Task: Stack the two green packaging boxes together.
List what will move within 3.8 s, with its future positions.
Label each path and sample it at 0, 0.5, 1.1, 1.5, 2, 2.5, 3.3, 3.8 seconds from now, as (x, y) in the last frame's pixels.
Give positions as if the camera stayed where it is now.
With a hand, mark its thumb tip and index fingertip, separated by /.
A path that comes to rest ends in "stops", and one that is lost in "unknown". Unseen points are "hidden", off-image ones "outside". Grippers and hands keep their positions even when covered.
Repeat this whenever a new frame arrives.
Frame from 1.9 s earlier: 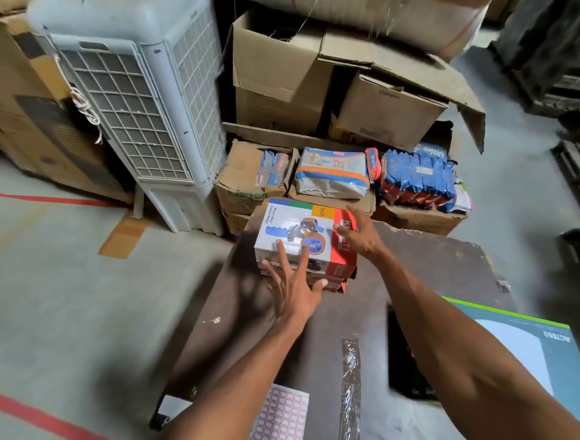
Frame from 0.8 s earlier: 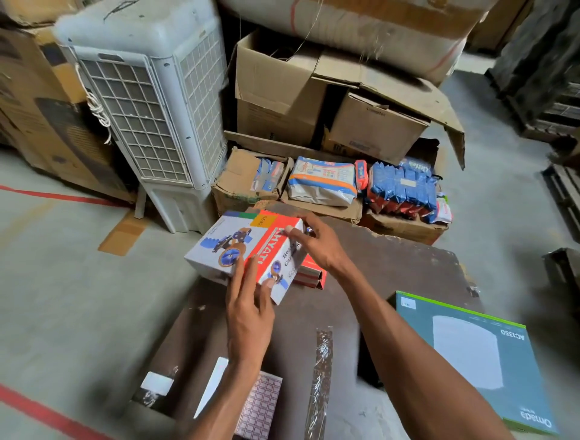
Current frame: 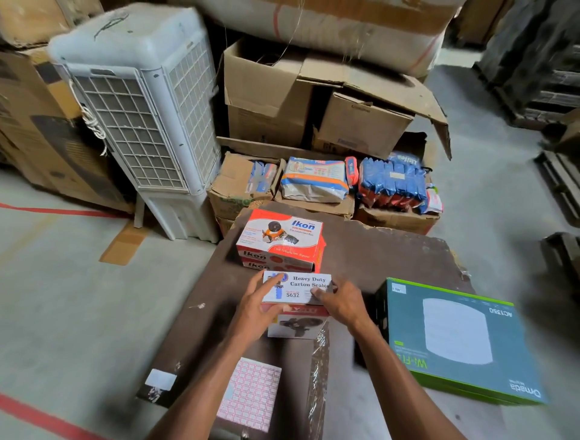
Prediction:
left hand: (284, 308)/(285, 275) (282, 299)/(286, 271) (279, 301)/(292, 282) (276, 298)/(292, 282) (281, 298)/(293, 281) (284, 295)/(292, 280) (285, 300)/(292, 284) (285, 295)/(293, 278)
right hand: (313, 289)/(319, 289) (309, 304)/(310, 278) (304, 327)/(308, 285) (306, 305)/(309, 283) (306, 324)/(310, 292) (228, 367)/(221, 362) (226, 362)/(228, 347) (263, 327)/(262, 326)

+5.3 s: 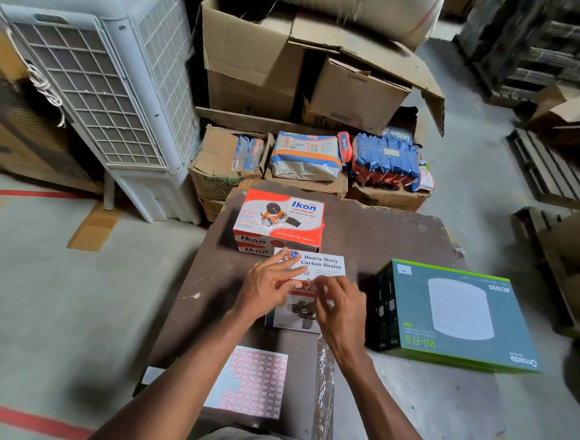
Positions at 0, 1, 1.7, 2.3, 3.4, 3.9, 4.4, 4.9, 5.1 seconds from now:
white and red Khyati carton sealer box: (307, 289) (305, 290) (305, 293) (302, 292) (298, 294) (295, 297) (300, 306) (334, 290) (373, 286)
left hand: (296, 282)/(303, 263) (296, 287)/(302, 266) (294, 292)/(301, 272) (282, 313)/(271, 300) (283, 302)/(282, 268) (284, 295)/(275, 266) (279, 305)/(271, 288) (317, 324)/(316, 285) (357, 327)/(361, 288)
right hand: (312, 293)/(317, 283) (306, 296)/(309, 278) (300, 301)/(312, 263) (300, 307)/(295, 258) (324, 311)/(342, 287) (319, 300)/(338, 286) (320, 303)/(338, 300) (366, 329)/(374, 290) (412, 333)/(424, 295)

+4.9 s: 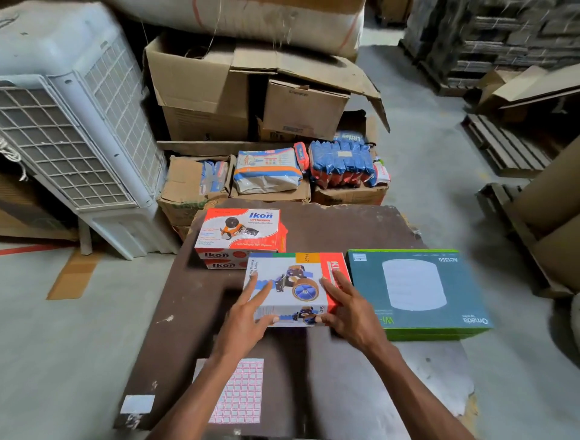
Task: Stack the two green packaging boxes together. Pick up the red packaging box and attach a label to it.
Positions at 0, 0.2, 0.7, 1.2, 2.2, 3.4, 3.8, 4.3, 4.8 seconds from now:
white and red Khyati carton sealer box: (295, 288) (326, 277) (399, 279) (403, 281) (409, 283) (431, 285) stops
red Ikon tape dispenser box: (238, 233) (238, 233) (238, 233) (238, 233) (238, 233) (238, 233) (239, 233) (241, 233) (237, 248)
left hand: (275, 320)/(269, 284) (311, 315)/(308, 278) (394, 308)/(401, 281) (393, 313)/(411, 288) (411, 315)/(404, 278) (244, 309)/(220, 285) (269, 267)/(241, 242) (258, 251)/(230, 231) (259, 256)/(223, 243)
right hand: (316, 315)/(322, 279) (358, 311)/(363, 274) (453, 312)/(455, 277) (459, 313)/(464, 278) (464, 309)/(471, 280) (264, 273)/(261, 261) (259, 228)/(261, 213) (249, 224)/(249, 210) (249, 231)/(247, 224)

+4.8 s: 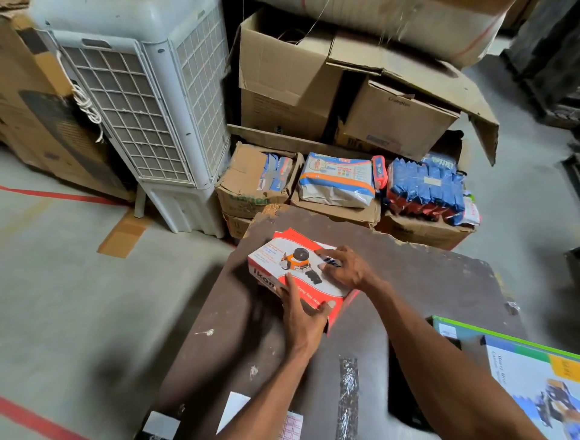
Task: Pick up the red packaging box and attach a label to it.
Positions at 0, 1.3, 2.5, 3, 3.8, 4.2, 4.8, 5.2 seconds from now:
red Ikon tape dispenser box: (299, 277) (316, 355) (322, 348) stops
left hand: (331, 303)/(290, 273) (313, 352)/(300, 326) (307, 342)/(322, 317) (309, 339)/(319, 313) (309, 333)/(320, 307) stops
right hand: (320, 264)/(317, 252) (328, 354)/(334, 316) outside outside/(232, 439) outside/(222, 434) outside outside/(222, 434) outside/(223, 436)

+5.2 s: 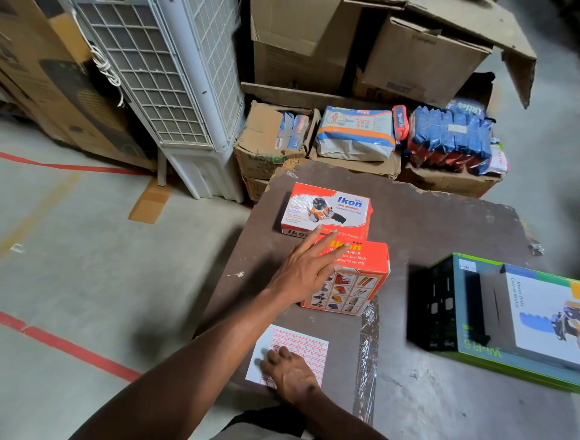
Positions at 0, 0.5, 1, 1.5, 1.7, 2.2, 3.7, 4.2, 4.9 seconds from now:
small red and white label: hidden hidden hidden hidden hidden (330, 299) (358, 264) (347, 271) hidden
left hand: (334, 263)/(344, 242) (335, 263)/(343, 243) (334, 263)/(343, 242) (335, 262)/(343, 241) (335, 262)/(342, 242) (336, 268)/(342, 240) (343, 275)/(349, 225) (336, 281)/(346, 233) (336, 285)/(346, 237)
right hand: (275, 381)/(259, 355) (273, 382)/(258, 352) (272, 382)/(261, 359) (270, 369)/(263, 356) (270, 360)/(266, 357) (328, 301)/(327, 295) (358, 269)/(360, 257) (350, 275)/(352, 277) (347, 276)/(351, 251)

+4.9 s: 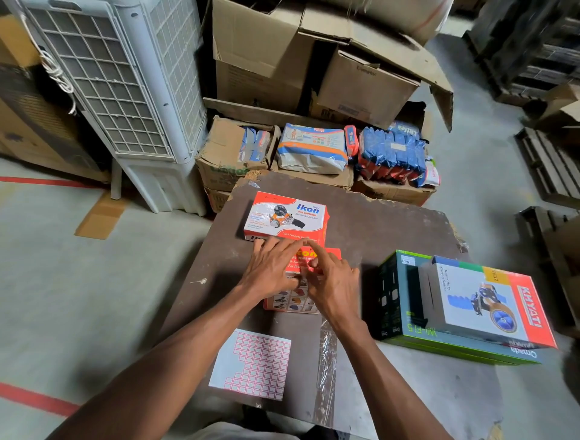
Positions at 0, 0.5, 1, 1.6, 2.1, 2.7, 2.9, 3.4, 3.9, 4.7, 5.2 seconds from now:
red Ikon tape dispenser box: (301, 279) (301, 279) (302, 278) (302, 279) (301, 278) (301, 274) (302, 274) (299, 269) (300, 279) (301, 297) (297, 309)
left hand: (296, 281)/(304, 236) (298, 283)/(304, 236) (299, 280)/(303, 237) (299, 281)/(304, 239) (300, 279)/(303, 237) (289, 282)/(269, 230) (281, 298)/(270, 277) (280, 283)/(274, 244) (288, 294)/(300, 259) (268, 272)/(271, 281) (279, 293)/(270, 276)
right hand: (305, 271)/(308, 247) (306, 277)/(309, 254) (306, 274)/(308, 269) (306, 274)/(307, 266) (305, 275)/(307, 263) (298, 277)/(295, 242) (298, 278)/(291, 239) (325, 267)/(329, 235) (321, 294)/(339, 265) (332, 282)/(338, 292) (312, 303)/(321, 290)

